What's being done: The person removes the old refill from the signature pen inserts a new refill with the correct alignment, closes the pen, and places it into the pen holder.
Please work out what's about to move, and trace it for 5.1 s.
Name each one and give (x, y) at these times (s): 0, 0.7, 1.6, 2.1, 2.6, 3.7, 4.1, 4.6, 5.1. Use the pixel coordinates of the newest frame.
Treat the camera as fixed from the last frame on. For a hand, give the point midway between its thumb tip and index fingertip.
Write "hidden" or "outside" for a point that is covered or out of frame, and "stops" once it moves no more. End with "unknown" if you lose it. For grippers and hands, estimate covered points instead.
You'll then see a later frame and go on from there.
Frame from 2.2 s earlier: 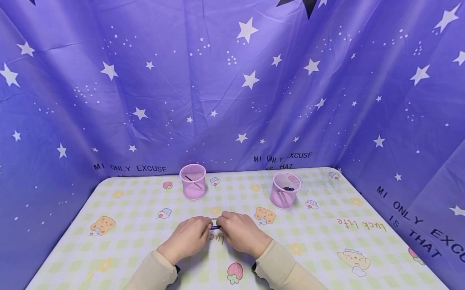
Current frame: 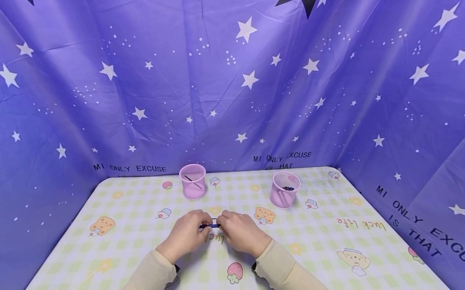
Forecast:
blue and black pen: (214, 226) (214, 224) (210, 217) (209, 214) (209, 213) (208, 212) stops
left hand: (216, 229) (214, 224) (206, 211) (204, 209) (205, 210) (205, 208) stops
right hand: (226, 230) (226, 227) (226, 224) (225, 223) (224, 222) (226, 217) (228, 214) (233, 210) (245, 205)

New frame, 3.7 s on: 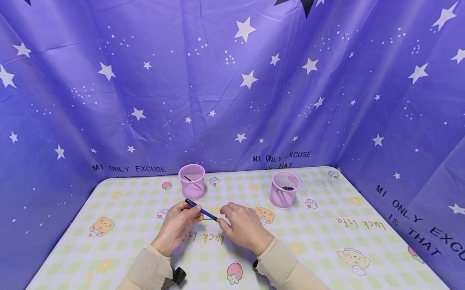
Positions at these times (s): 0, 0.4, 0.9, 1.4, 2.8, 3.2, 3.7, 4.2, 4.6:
blue and black pen: (207, 213) (206, 213) (206, 211) (205, 211) (207, 208) (211, 208) (214, 205) (219, 203) (221, 201)
left hand: (204, 208) (203, 208) (202, 207) (202, 207) (204, 204) (207, 203) (211, 201) (216, 198) (217, 197)
right hand: (225, 218) (227, 214) (232, 210) (244, 205) (271, 199) (278, 194) (289, 188) (293, 186) (297, 185)

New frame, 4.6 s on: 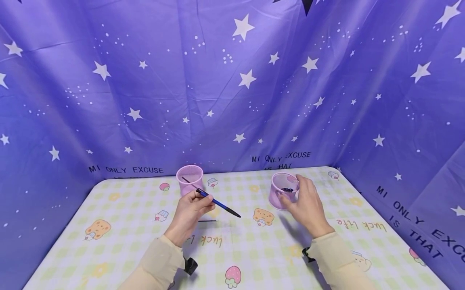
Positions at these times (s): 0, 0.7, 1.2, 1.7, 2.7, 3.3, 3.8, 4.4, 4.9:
blue and black pen: (219, 203) (220, 201) (221, 198) (227, 195) (234, 189) (239, 182) (239, 179) (245, 176) (253, 176)
left hand: (215, 199) (217, 196) (219, 193) (224, 189) (234, 184) (239, 178) (238, 175) (245, 172) (254, 171)

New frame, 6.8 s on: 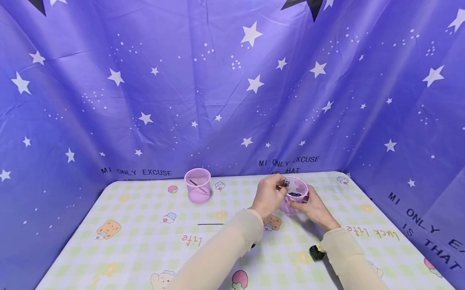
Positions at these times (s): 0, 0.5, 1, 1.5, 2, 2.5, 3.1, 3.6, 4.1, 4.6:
blue and black pen: (288, 190) (289, 193) (292, 195) (296, 196) stops
left hand: (294, 186) (294, 190) (297, 193) (299, 195) (298, 197) (290, 198) (270, 198) (249, 200) (229, 199) (218, 201)

